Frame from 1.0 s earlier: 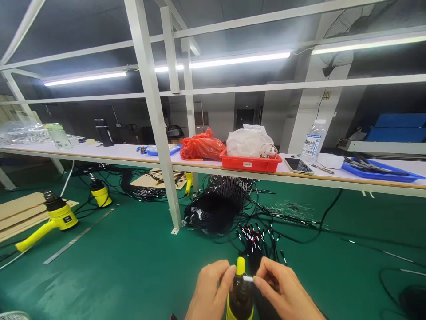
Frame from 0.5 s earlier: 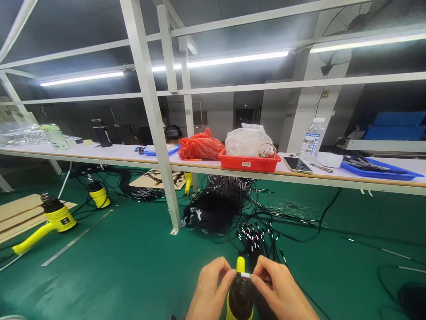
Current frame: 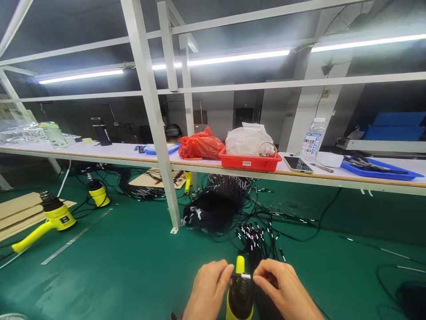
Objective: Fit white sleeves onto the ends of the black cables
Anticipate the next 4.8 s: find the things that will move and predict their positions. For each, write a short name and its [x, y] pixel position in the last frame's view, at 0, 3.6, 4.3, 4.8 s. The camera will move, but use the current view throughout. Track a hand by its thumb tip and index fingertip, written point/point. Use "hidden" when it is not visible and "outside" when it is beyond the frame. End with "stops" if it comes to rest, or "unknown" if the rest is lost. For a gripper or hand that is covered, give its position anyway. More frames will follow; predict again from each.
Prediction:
black cable with white sleeve: hidden [246, 282] [246, 275] [244, 274]
left hand: [230, 267]/[229, 285] [234, 285]/[229, 292] [232, 271]/[230, 282] [230, 273]/[230, 279]

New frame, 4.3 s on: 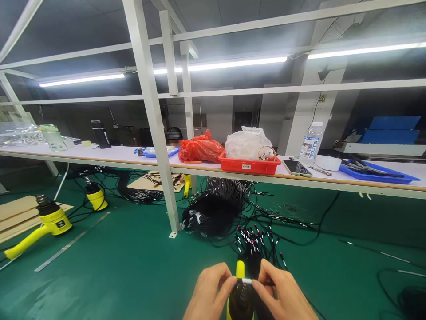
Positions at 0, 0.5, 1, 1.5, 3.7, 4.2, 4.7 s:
black cable with white sleeve: hidden hidden hidden hidden [227, 319] [248, 289] [247, 282]
left hand: [232, 277]/[231, 289] [231, 279]/[231, 285] [230, 277]/[231, 281] [229, 276]/[230, 277] [210, 311]/outside [233, 291]/[232, 300] [232, 274]/[229, 291]
right hand: [251, 276]/[263, 290] [256, 277]/[259, 292] [257, 278]/[263, 297] [257, 278]/[263, 300] unknown

